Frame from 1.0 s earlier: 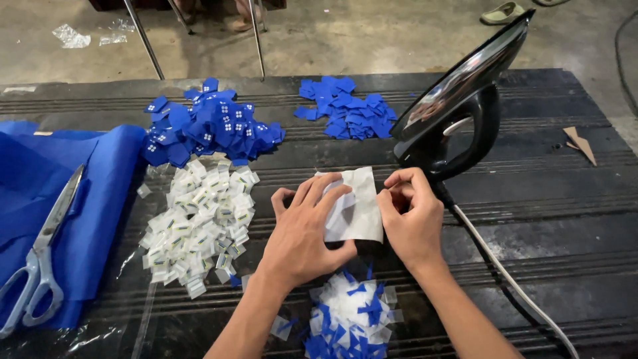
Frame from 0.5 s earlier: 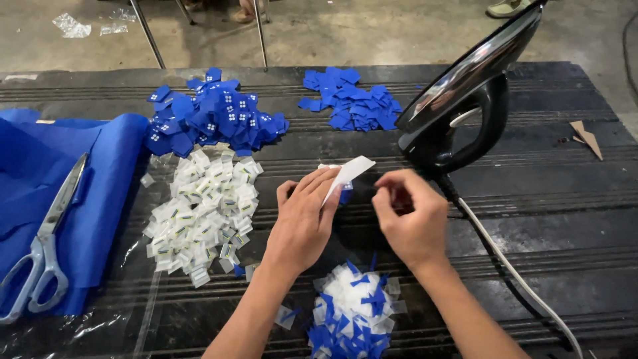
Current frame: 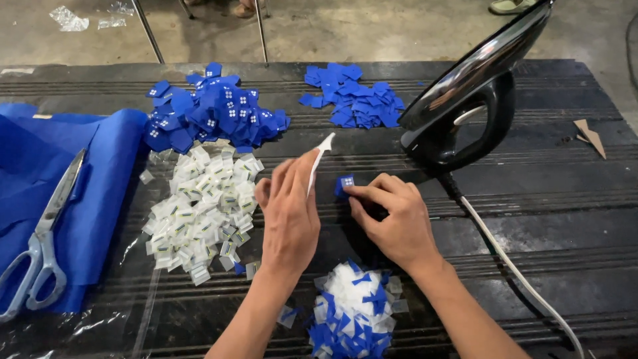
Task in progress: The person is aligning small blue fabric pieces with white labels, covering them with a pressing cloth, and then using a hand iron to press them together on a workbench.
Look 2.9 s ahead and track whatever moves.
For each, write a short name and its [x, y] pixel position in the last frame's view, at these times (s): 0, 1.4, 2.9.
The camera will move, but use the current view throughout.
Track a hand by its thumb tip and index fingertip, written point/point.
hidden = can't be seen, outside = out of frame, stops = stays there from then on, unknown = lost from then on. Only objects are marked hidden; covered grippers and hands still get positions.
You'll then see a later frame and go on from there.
white pressing cloth: [319, 160] [292, 166] [292, 166]
left hand: [308, 182]/[316, 151] [335, 191]/[335, 167] [333, 187]/[324, 164]
right hand: [348, 199]/[347, 191] [354, 195]/[353, 189] [347, 185]/[349, 183]

